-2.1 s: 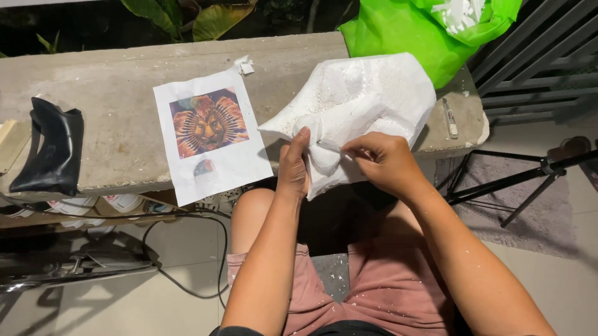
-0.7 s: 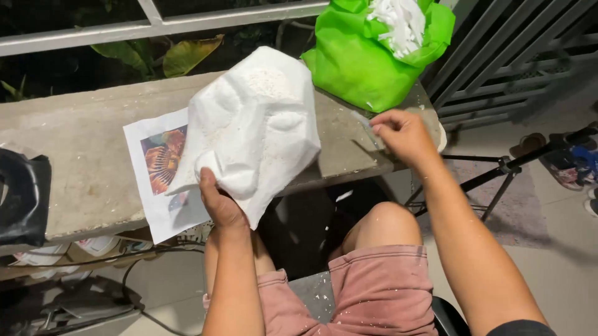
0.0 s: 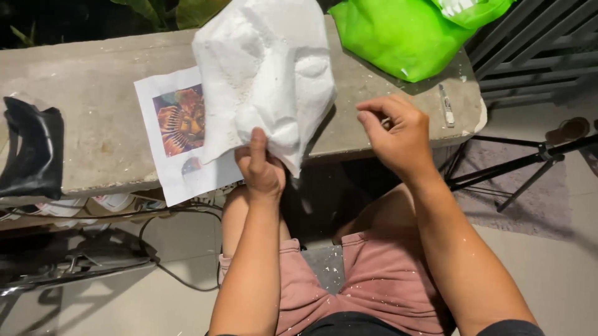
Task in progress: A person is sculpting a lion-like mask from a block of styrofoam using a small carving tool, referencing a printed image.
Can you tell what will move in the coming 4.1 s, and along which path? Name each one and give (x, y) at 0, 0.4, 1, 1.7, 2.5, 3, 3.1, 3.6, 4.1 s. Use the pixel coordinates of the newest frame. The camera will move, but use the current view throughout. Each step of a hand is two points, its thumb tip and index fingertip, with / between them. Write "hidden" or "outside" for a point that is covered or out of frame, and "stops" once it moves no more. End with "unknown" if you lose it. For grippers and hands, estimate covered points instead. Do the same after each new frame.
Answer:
white styrofoam lion mask: (269, 79) (270, 77) (262, 63) (258, 65) (284, 47) outside outside outside (360, 16)
left hand: (259, 130)/(257, 114) (268, 131)/(264, 116) (279, 126)/(277, 118) (247, 124)/(249, 106) (265, 143)/(269, 105) (314, 209)/(319, 193) (329, 221)/(324, 209) (320, 215)/(310, 199) (311, 204)/(314, 198)
right hand: (361, 112)/(356, 106) (290, 129)/(277, 102) (291, 120)/(279, 110) (415, 13)/(415, 1) (313, 119)/(320, 95) (379, 40)/(387, 21) (373, 48)/(384, 29) (367, 72)/(380, 53) (371, 84)/(378, 68)

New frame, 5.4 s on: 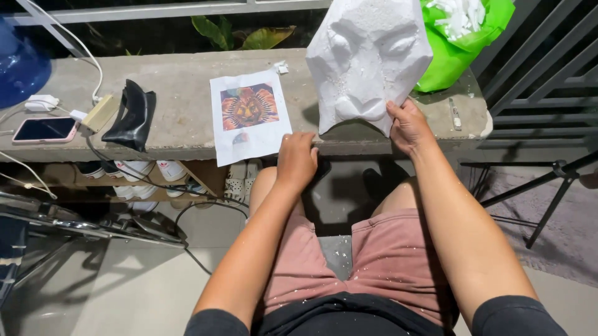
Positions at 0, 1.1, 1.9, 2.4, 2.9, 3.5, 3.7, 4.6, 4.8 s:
white styrofoam lion mask: (368, 61) (380, 27) (326, 47) (293, 52) (303, 49) (305, 58) (309, 60) (329, 80) (344, 88)
thin metal carving blade: (390, 107) (390, 107) (390, 107) (390, 110) (365, 121) (369, 134) (371, 119) (348, 95) (315, 106)
left hand: (314, 149)/(314, 137) (341, 122)/(339, 124) (313, 94)/(316, 93) (281, 99)/(287, 92) (290, 94)/(299, 88) (290, 101)/(295, 97) (291, 102)/(297, 97) (279, 103)/(294, 101) (292, 103)/(302, 102)
right hand: (384, 101)/(386, 92) (393, 73)/(390, 67) (348, 94)/(347, 87) (400, 112)/(400, 106) (366, 142)/(370, 127) (380, 139)/(375, 135) (381, 125)/(377, 117) (364, 101)/(358, 97) (338, 111)/(329, 110)

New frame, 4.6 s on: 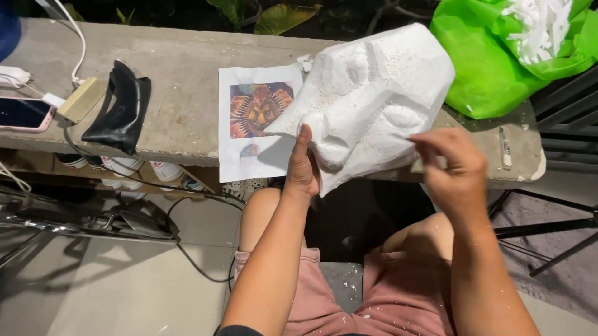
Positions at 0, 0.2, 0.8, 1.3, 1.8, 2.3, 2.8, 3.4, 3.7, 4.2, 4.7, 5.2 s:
white styrofoam lion mask: (372, 103) (388, 114) (393, 122) (397, 119) (407, 123) (413, 125) (414, 128) (417, 131) (418, 132) (414, 131) (418, 139) (418, 139)
thin metal carving blade: (402, 136) (359, 146) (360, 153) (366, 152) (376, 150) (381, 150) (384, 154) (387, 156) (390, 155) (408, 160) (398, 157) (394, 157)
left hand: (306, 126)/(322, 119) (321, 125)/(331, 119) (330, 127)/(340, 124) (330, 128)/(338, 123) (340, 128)/(352, 128) (349, 128)/(360, 130) (356, 130)/(364, 134) (362, 130)/(370, 144) (363, 132)/(371, 146) (362, 125)/(372, 141) (364, 136)/(372, 150) (366, 136)/(373, 148)
right hand: (419, 143)/(413, 138) (384, 152)/(373, 151) (378, 160)/(369, 157) (384, 162)/(376, 161) (391, 160)/(385, 159) (394, 161)/(387, 160) (396, 165)/(390, 163) (397, 166)/(391, 163) (399, 168)/(394, 165) (418, 174)/(411, 170) (409, 170)/(397, 165) (409, 169)/(396, 164)

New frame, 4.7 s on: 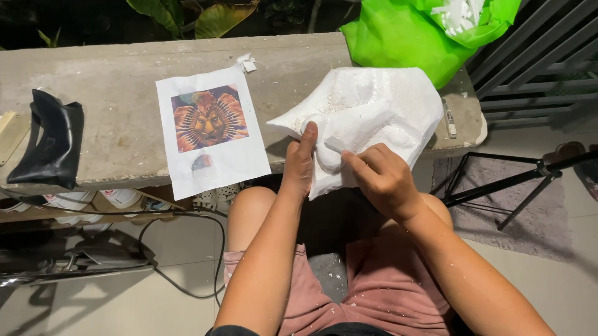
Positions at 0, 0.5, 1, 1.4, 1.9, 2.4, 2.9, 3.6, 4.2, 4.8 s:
white styrofoam lion mask: (364, 123) (364, 123) (362, 125) (361, 123) (359, 124) (355, 123) (353, 123) (347, 124) (335, 122) (314, 88)
thin metal carving blade: (336, 147) (334, 147) (337, 147) (340, 142) (337, 140) (333, 139) (332, 139) hidden hidden (383, 128)
left hand: (312, 129)/(324, 141) (313, 128)/(324, 139) (314, 130)/(323, 142) (317, 126)/(324, 136) (317, 124)/(323, 134) (319, 124)/(323, 133) (319, 124)/(322, 133) (311, 129)/(315, 140) (289, 124)/(300, 124) (275, 127)/(283, 115)
right hand: (355, 156)/(343, 153) (355, 155)/(342, 152) (362, 157)/(345, 153) (364, 149)/(345, 146) (361, 147)/(344, 136) (362, 149)/(339, 135) (365, 146)/(338, 133) (377, 123)/(364, 99) outside (379, 140)/(379, 139)

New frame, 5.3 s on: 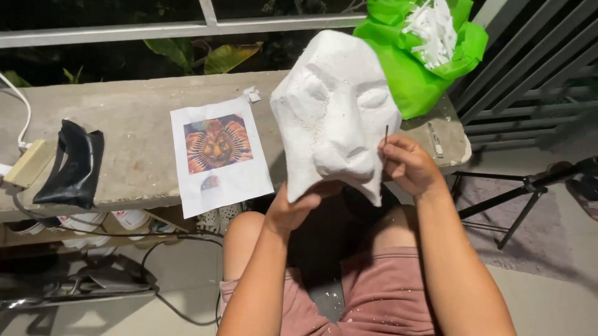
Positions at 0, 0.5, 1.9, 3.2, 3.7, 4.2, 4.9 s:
white styrofoam lion mask: (336, 115) (319, 134) (288, 177) (287, 185) (287, 185) (307, 180) (317, 188)
thin metal carving blade: (386, 136) (365, 123) hidden (330, 147) (331, 148) (343, 144) (340, 151)
left hand: (326, 202)/(318, 157) (310, 170)/(310, 159) (301, 190)/(297, 156) (247, 206)/(265, 191) (245, 199)/(269, 190) (266, 165)/(300, 164) (291, 185)/(288, 188)
right hand: (385, 148)/(381, 144) (369, 133)/(366, 129) (361, 158)/(358, 159) (339, 167)/(334, 155) (341, 170)/(336, 160) (352, 166)/(347, 156) (353, 171)/(346, 161)

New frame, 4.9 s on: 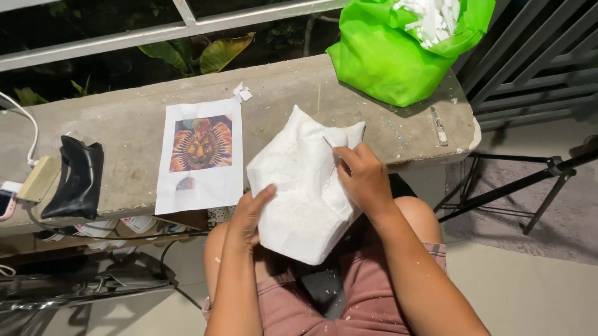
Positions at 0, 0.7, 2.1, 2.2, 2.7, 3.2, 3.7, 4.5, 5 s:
left hand: (276, 184)/(279, 185) (321, 164)/(320, 149) stops
right hand: (345, 163)/(335, 153) (345, 161)/(338, 151) (343, 155)/(335, 152) (344, 159)/(336, 153) (342, 160)/(335, 153) (345, 155)/(339, 150) (353, 149)/(348, 139) (347, 153)/(340, 146) (343, 149)/(339, 141)

